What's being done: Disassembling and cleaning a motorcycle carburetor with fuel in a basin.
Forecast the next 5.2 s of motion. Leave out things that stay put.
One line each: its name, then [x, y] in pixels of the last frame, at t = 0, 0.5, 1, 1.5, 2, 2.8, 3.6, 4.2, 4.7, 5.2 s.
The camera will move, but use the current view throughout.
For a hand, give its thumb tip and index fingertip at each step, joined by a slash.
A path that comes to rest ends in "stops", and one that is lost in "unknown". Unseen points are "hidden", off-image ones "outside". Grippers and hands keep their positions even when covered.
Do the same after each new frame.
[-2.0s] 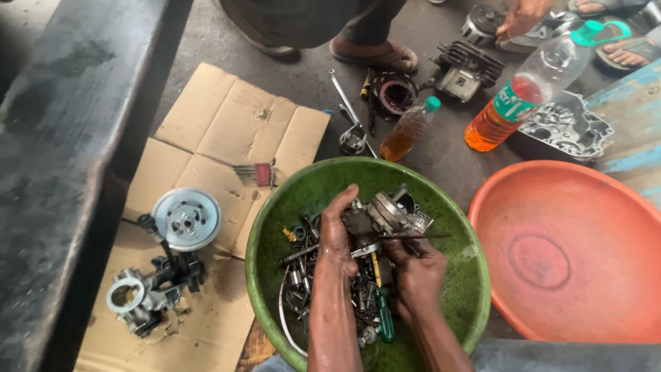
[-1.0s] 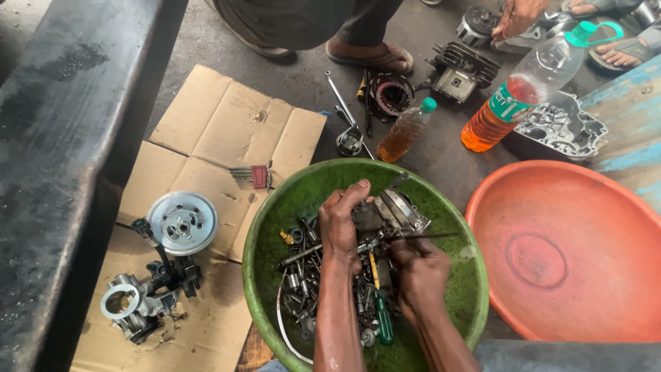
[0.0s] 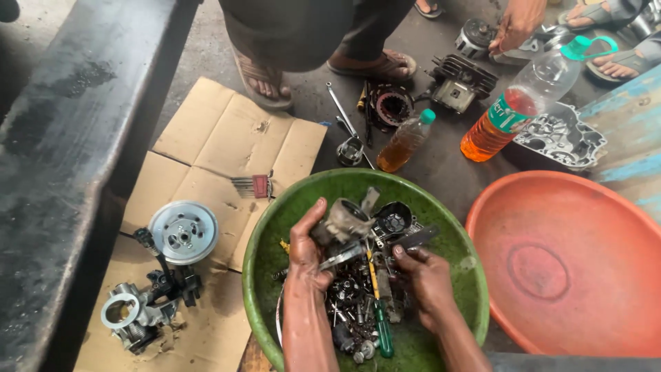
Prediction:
metal carburetor with black lever: [344, 227] [371, 220] [355, 226] [340, 235] [348, 224] [346, 224] [345, 200] [327, 219] [309, 217] [299, 230]
flat metal scraper blade: [413, 240] [401, 225] [392, 222] [426, 222] [419, 242] [418, 235] [416, 233] [420, 261] [393, 204] hidden
left hand: [324, 201]/[344, 207] [346, 200]/[343, 209] [334, 223]/[349, 209] [318, 208]/[359, 222] [335, 226]/[345, 206] [339, 234]/[335, 199] [364, 226]/[381, 211] [352, 211]/[291, 222] [339, 221]/[304, 218] [279, 222]/[291, 206]
right hand: [396, 249]/[394, 251] [375, 247]/[374, 240] [378, 244]/[379, 234] [400, 239]/[400, 235] [399, 244]/[395, 248] [397, 237]/[394, 237] [400, 234]/[396, 235] [411, 271]/[420, 266] [387, 213]/[394, 207] [340, 227]/[339, 219]

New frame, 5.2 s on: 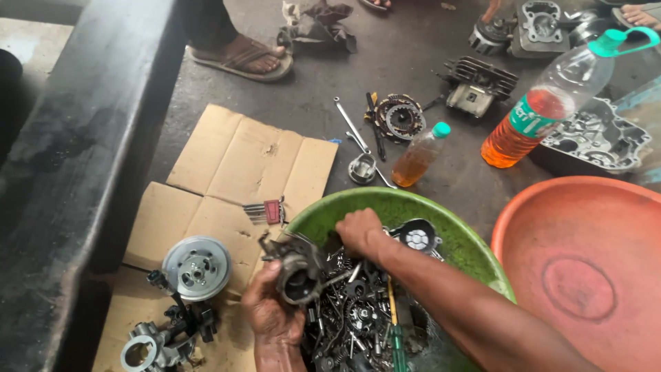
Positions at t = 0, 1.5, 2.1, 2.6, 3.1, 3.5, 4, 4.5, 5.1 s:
metal carburetor with black lever: [297, 269] [310, 256] [308, 254] [316, 246] [325, 262] [354, 282] [355, 287] [355, 286] [362, 274]
flat metal scraper blade: hidden hidden hidden hidden [353, 221] [415, 245] stops
left hand: [274, 263]/[289, 241] [280, 240]/[312, 232] [284, 246]/[311, 234] [280, 251]/[304, 233] [331, 287]/[316, 232] [361, 322]/[346, 248] [361, 330]/[361, 255] [362, 330]/[365, 253] [373, 318]/[360, 249]
right hand: [350, 247]/[350, 238] [337, 244]/[343, 250] [339, 247]/[349, 248] [335, 244]/[340, 250] [364, 242]/[360, 229] [401, 267]/[401, 258] stops

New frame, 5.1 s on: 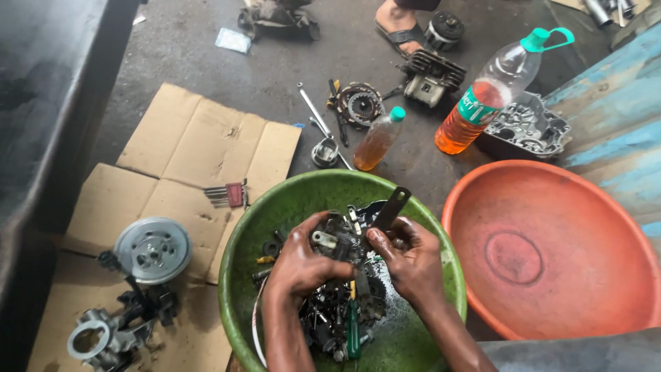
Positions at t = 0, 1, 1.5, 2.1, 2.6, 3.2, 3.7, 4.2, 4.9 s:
metal carburetor with black lever: [338, 241] [349, 225] [355, 223] [359, 221] [362, 219] [371, 220] stops
flat metal scraper blade: [386, 214] [412, 226] [389, 220] [394, 211] [399, 209] [421, 191] [419, 191] [408, 194] [418, 205]
left hand: [349, 277]/[334, 219] [365, 261]/[308, 201] [364, 262]/[326, 194] [369, 252]/[335, 189] [368, 255]/[338, 181] [371, 266]/[356, 186] [375, 256]/[365, 190] [369, 249]/[350, 194] [369, 243]/[347, 190]
right hand: [371, 235]/[373, 228] [390, 237]/[395, 238] [374, 231]/[378, 223] [383, 221]/[388, 215] [388, 222]/[393, 216] [402, 208]/[405, 210] [419, 205]/[410, 196] [391, 205]/[397, 201] [398, 211]/[400, 205]

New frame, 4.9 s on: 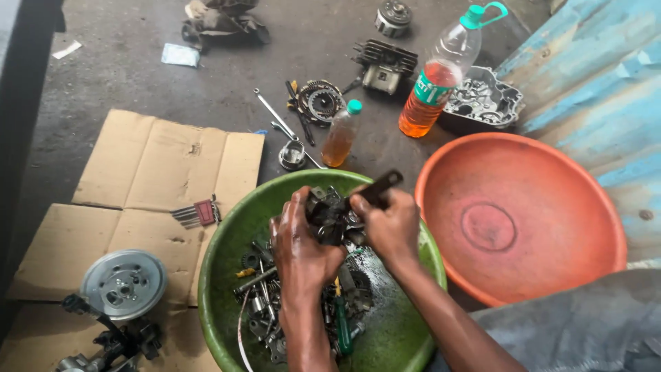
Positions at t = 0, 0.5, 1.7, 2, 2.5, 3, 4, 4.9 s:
metal carburetor with black lever: [330, 217] [327, 224] [347, 218] [345, 222] [333, 223] [320, 217] [320, 220] [224, 248]
flat metal scraper blade: [374, 191] [358, 186] [375, 169] [368, 169] [372, 189] [360, 208] [373, 214] [279, 212]
left hand: [332, 237]/[301, 188] [329, 243]/[305, 191] [345, 246]/[332, 193] [338, 253]/[329, 193] [353, 245]/[303, 195] [348, 223]/[287, 202] [360, 228]/[296, 196] [251, 248]/[202, 238]
right hand: [356, 200]/[357, 194] [343, 197]/[349, 197] [359, 184]/[369, 189] [358, 185]/[370, 185] [352, 196]/[352, 198] [341, 208]/[348, 205] [350, 218]/[357, 214] [288, 218]/[276, 209]

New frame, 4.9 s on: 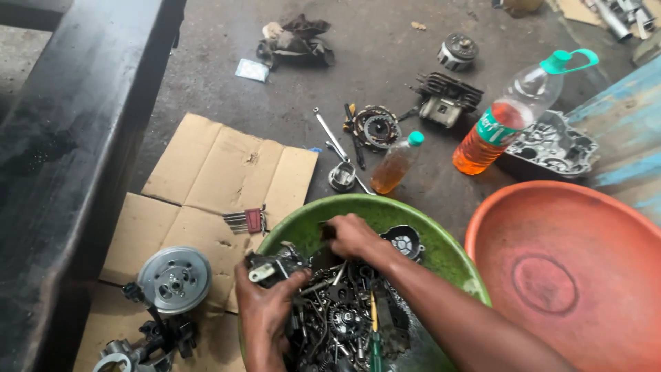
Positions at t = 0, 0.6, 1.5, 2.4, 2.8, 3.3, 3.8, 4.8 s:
metal carburetor with black lever: [279, 267] [288, 266] [290, 266] [288, 265] [271, 266] [286, 263] [298, 280] [310, 277]
round black and silver engine cover: [402, 243] [402, 243] [402, 243] [402, 243] [402, 243] [402, 243] [402, 243] [381, 237]
left hand: [306, 272]/[258, 253] [312, 271]/[265, 253] [314, 276]/[261, 255] [312, 276]/[253, 262] [298, 272]/[260, 254] [312, 276]/[267, 247] [325, 308]/[292, 247] [287, 280]/[296, 248]
right hand: [336, 241]/[324, 230] [332, 254]/[316, 246] [334, 250]/[327, 246] [327, 255]/[305, 238] [308, 253]/[304, 251] [334, 263]/[328, 259] [380, 340]/[384, 294] [385, 266]/[401, 250]

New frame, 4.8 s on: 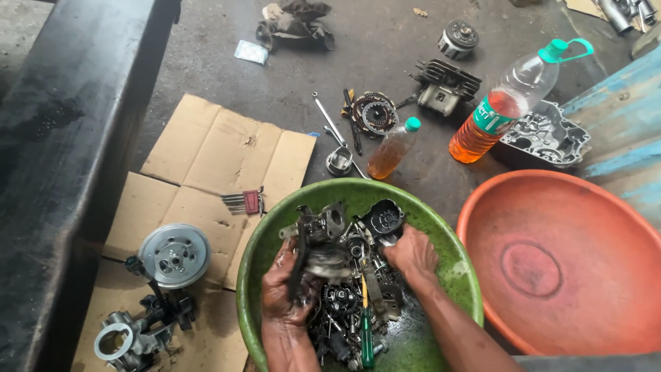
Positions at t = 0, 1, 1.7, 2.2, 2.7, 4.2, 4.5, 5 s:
metal carburetor with black lever: [318, 250] [317, 234] [312, 249] [313, 249] [322, 254] [317, 256] [310, 255] [291, 255]
flat metal scraper blade: hidden hidden [364, 256] [382, 273] [380, 248] [363, 269] [359, 274] [341, 226]
left hand: [297, 251]/[306, 223] [277, 232]/[299, 213] [270, 251]/[291, 230] [282, 251]/[304, 238] [293, 259]/[311, 242] [290, 252]/[310, 236] [289, 249]/[305, 237] [255, 256]/[276, 237]
right hand: [387, 247]/[402, 233] [331, 223]/[334, 219] [348, 257]/[352, 258] [367, 265]/[367, 261] [363, 251]/[363, 249] [377, 289]/[343, 272] [374, 279]/[348, 263] [351, 230]/[330, 219]

